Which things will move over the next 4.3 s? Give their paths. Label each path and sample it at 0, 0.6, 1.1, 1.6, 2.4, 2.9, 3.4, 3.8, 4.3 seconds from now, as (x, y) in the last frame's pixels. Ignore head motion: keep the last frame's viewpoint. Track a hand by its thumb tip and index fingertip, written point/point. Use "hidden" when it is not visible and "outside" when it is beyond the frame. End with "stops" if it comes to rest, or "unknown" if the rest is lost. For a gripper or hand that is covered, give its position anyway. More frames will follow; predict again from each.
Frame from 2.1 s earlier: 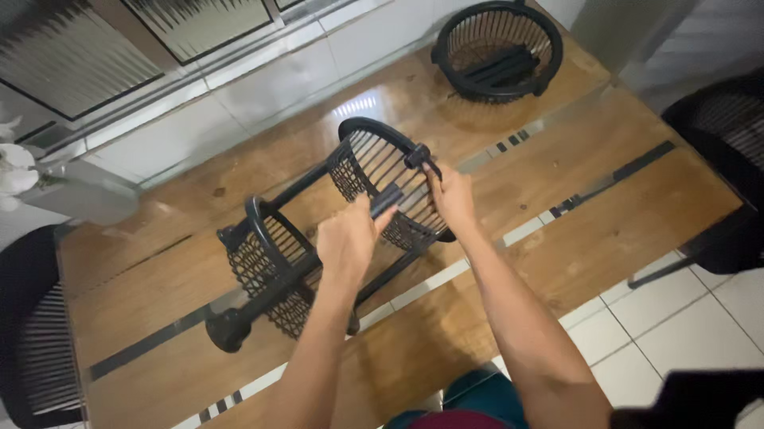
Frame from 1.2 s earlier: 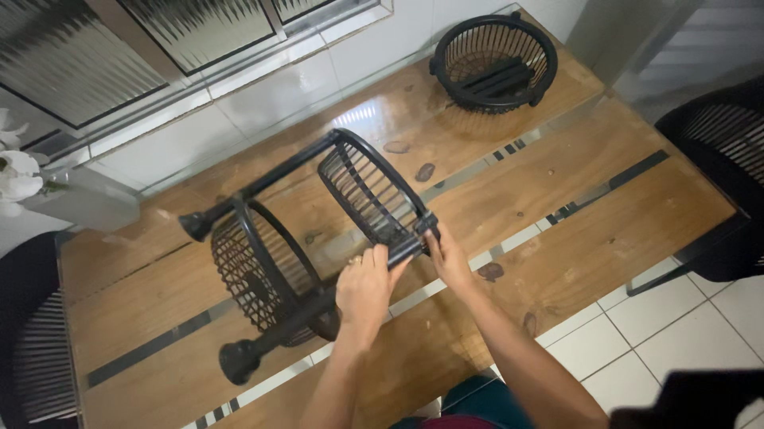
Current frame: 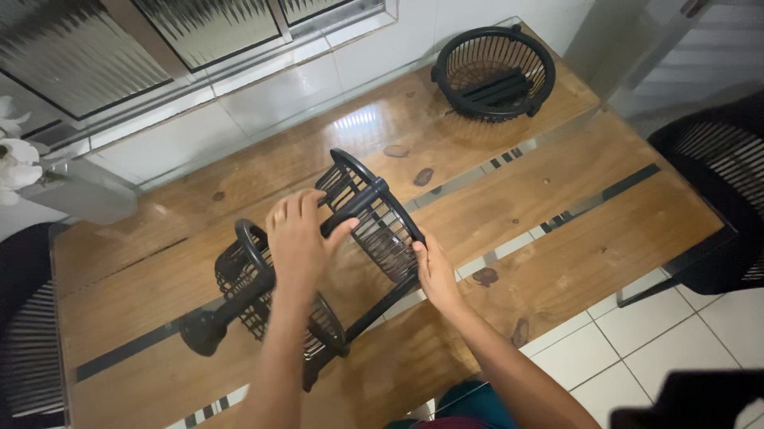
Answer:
black round plastic basket: (375, 218) (378, 211) (384, 217) (380, 214) (377, 210) (397, 204) (392, 203) (399, 190) (404, 185)
black plastic basket with feet: (277, 292) (278, 278) (276, 279) (276, 281) (271, 274) (258, 265) (254, 266) (281, 302) (271, 287)
black plastic tube: (380, 309) (376, 305) (376, 307) (378, 304) (365, 285) (356, 270) (353, 271) (384, 291) (336, 281)
black plastic tube: (328, 226) (347, 223) (346, 226) (348, 227) (347, 230) (339, 241) (329, 244) (211, 273) (168, 353)
black plastic tube: (309, 215) (302, 207) (300, 210) (300, 209) (288, 198) (289, 178) (287, 178) (290, 195) (219, 192)
left hand: (353, 225)/(320, 206) (374, 222)/(342, 225) (373, 224)/(341, 227) (377, 223)/(347, 224) (380, 222)/(346, 232) (374, 232)/(338, 244) (365, 233)/(330, 241) (219, 273)/(214, 281) (157, 368)/(181, 351)
right hand: (417, 240)/(412, 229) (397, 241)/(405, 197) (455, 190)/(479, 147) (401, 210)/(411, 213) (411, 206)/(412, 207) (438, 187)/(441, 204) (429, 196)/(434, 211) (426, 214)/(450, 212) (429, 241)/(424, 226)

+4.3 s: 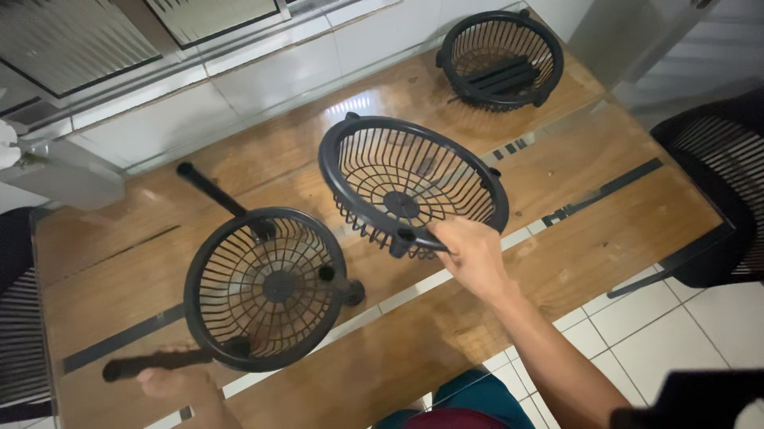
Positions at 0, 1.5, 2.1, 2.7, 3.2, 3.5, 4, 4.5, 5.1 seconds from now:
black round plastic basket: (411, 186) (371, 121) stops
black plastic basket with feet: (266, 288) (263, 302) (263, 302) (263, 302) (253, 312) (234, 323) (258, 312) (284, 300) (273, 313)
black plastic tube: (334, 281) (338, 310) (338, 310) (338, 310) (330, 305) (344, 304) (366, 333) (383, 320) (370, 347)
black plastic tube: (158, 362) (213, 216) (213, 216) (213, 216) (130, 400) (127, 350) (283, 260) (340, 245) (352, 262)
black plastic tube: (211, 191) hidden hidden (187, 214) (171, 234) (200, 223) (282, 236) (298, 227) (284, 250)
left hand: (146, 370)/(171, 351) (361, 180)/(343, 182) (397, 221)/(370, 222) outside (195, 374)/(188, 363) (161, 365)/(149, 358) (245, 312)/(225, 294) (294, 332)/(246, 284) (312, 320)/(263, 291)
right hand: (435, 246)/(432, 231) (419, 159)/(411, 157) (427, 187)/(409, 150) (344, 342)/(352, 252) (321, 308)/(328, 288) (345, 297)/(352, 287) (379, 311)/(377, 305) (389, 302)/(389, 305) (338, 343)/(303, 293)

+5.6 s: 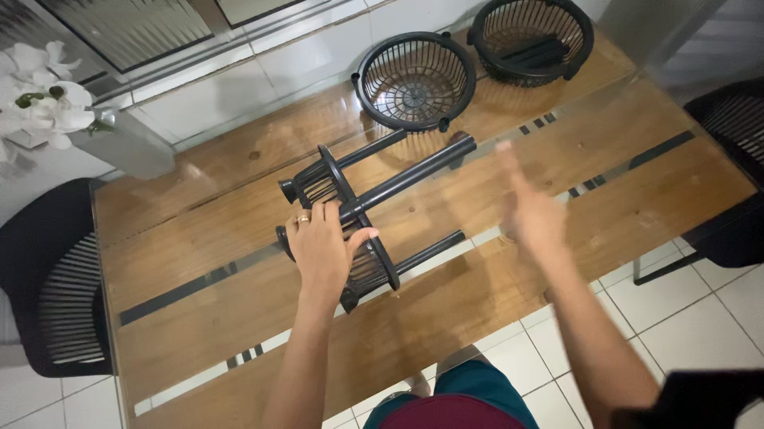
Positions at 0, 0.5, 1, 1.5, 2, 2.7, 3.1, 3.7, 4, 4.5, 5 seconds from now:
black plastic basket with feet: (346, 223) (348, 225) (346, 224) (346, 223) (347, 220) (337, 214) (334, 214) (334, 198) (334, 194) (340, 220) (340, 220)
black plastic tube: (430, 251) (430, 252) (429, 254) (428, 252) (425, 249) (415, 237) (412, 237) (413, 229) (414, 229) (419, 247) (419, 247)
black plastic tube: (417, 174) (418, 174) (419, 175) (422, 175) (426, 178) (433, 179) (437, 177) (461, 168) (465, 134) (427, 115) (414, 125)
black plastic tube: (370, 149) (369, 151) (368, 149) (366, 149) (368, 144) (362, 130) (359, 132) (361, 125) (364, 126) (361, 149) (361, 149)
left hand: (379, 231)/(337, 208) (379, 230)/(339, 206) (388, 232)/(341, 216) (376, 222)/(349, 209) (381, 226)/(353, 216) (369, 223)/(344, 218) (369, 225)/(342, 219) (383, 209)/(336, 183) (371, 190)/(327, 174) (414, 120)/(415, 109) (397, 127)/(398, 129)
right hand: (510, 200)/(513, 152) (509, 191)/(516, 140) (417, 175)/(418, 157) (410, 168)/(432, 164) (419, 170)/(435, 167) (440, 188)/(445, 172) (446, 187)/(445, 163) (466, 179)/(464, 162) (469, 143)/(464, 127) (440, 119)/(434, 105) (423, 123)/(417, 117)

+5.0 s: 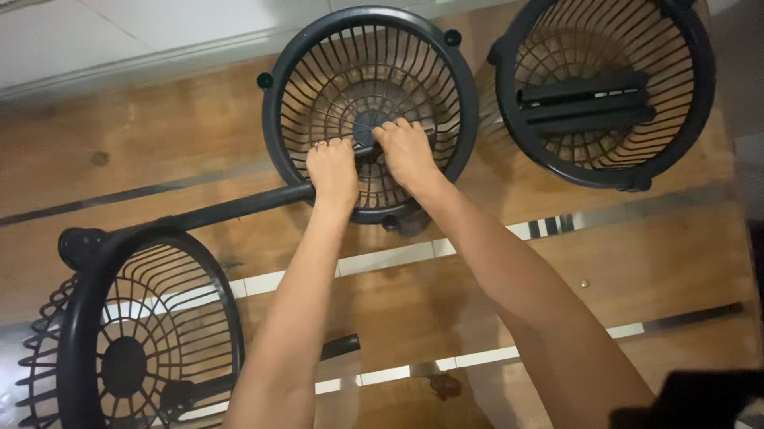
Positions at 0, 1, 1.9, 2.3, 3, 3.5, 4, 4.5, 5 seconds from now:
black plastic basket with feet: (137, 346) (148, 329) outside outside outside outside outside outside outside
black plastic tube: (281, 367) (270, 343) (124, 392) outside outside outside outside outside (142, 353)
black plastic tube: (239, 207) (248, 185) (166, 322) (130, 381) (130, 410) (143, 403) (143, 410) (209, 344) (197, 332)
left hand: (344, 147)/(346, 149) outside/(238, 407) outside (66, 346)/(51, 318) (91, 364)/(91, 334) (96, 361)/(92, 331) (98, 364)/(96, 337) (98, 371)/(89, 336) (160, 338)/(107, 311)
right hand: (385, 149)/(379, 139) (264, 189)/(261, 175) (214, 291)/(184, 268) (197, 328)/(160, 313) (187, 391)/(123, 356) (405, 343)/(426, 329) (470, 356)/(479, 313) (261, 313)/(254, 298) (231, 275)/(254, 290)

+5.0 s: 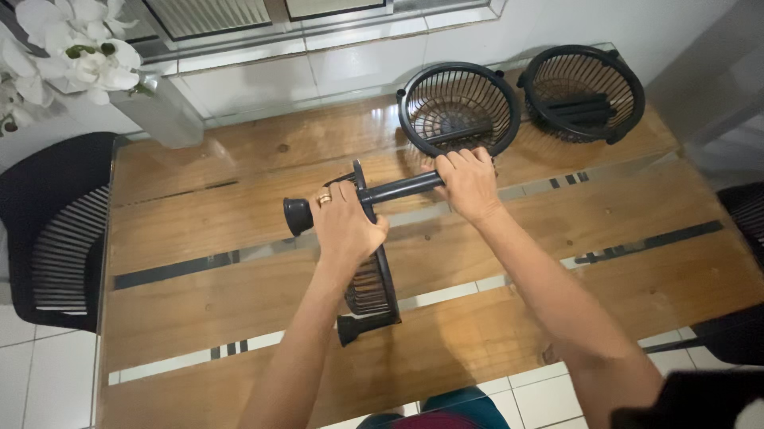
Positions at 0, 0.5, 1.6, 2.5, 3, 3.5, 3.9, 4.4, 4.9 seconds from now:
black plastic basket with feet: (364, 250) (371, 250) (370, 246) (316, 245) stops
black plastic tube: (400, 194) hidden (408, 187) (380, 174) (390, 175) stops
black plastic tube: (430, 180) (437, 182) (442, 188) (416, 203) (427, 201) (460, 138) (445, 130) (447, 130) (455, 129)
left hand: (380, 215)/(355, 193) (390, 218)/(363, 199) (391, 221)/(368, 198) (374, 228)/(351, 199) (403, 207)/(380, 186) (438, 147)/(428, 135) (425, 138)/(419, 130) (427, 138)/(421, 130) (375, 140)/(357, 133)
right hand: (425, 168)/(444, 172) (442, 184)/(454, 173) (457, 189)/(454, 183) (425, 212)/(437, 194) (441, 208)/(451, 194) (486, 139)/(477, 125) (477, 124)/(461, 113) (474, 125)/(461, 109) (404, 173)/(400, 164)

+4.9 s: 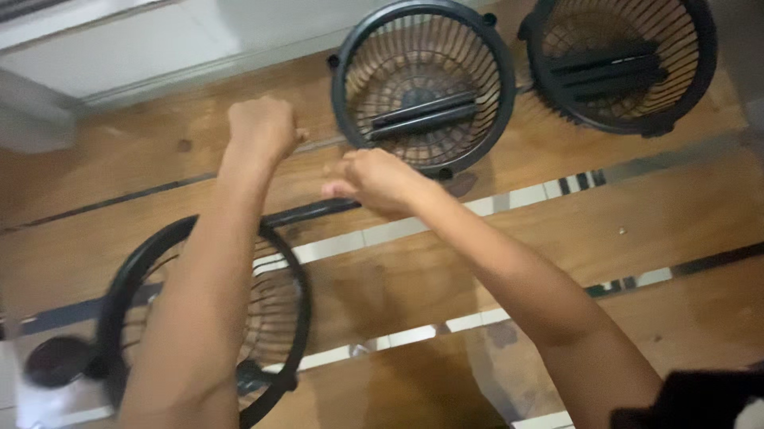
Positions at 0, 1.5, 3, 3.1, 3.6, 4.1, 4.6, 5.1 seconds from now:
black plastic basket with feet: (203, 328) (241, 325) (270, 321) (269, 320) (250, 341) (261, 332) (276, 350) (262, 324)
black plastic tube: (310, 212) (337, 234) (346, 236) (347, 235) (325, 240) (352, 241) (355, 236) (358, 237)
left hand: (306, 137)/(283, 126) (261, 318)/(210, 287) (282, 314)/(219, 272) (281, 312)/(218, 273) (266, 325)/(193, 294) (277, 314)/(225, 271) stops
right hand: (332, 194)/(333, 175) (333, 248)/(313, 229) (559, 297)/(581, 243) (515, 289)/(509, 238) (323, 247)/(313, 217) (342, 234)/(361, 231) (355, 250)/(368, 230) (355, 236)/(364, 225)

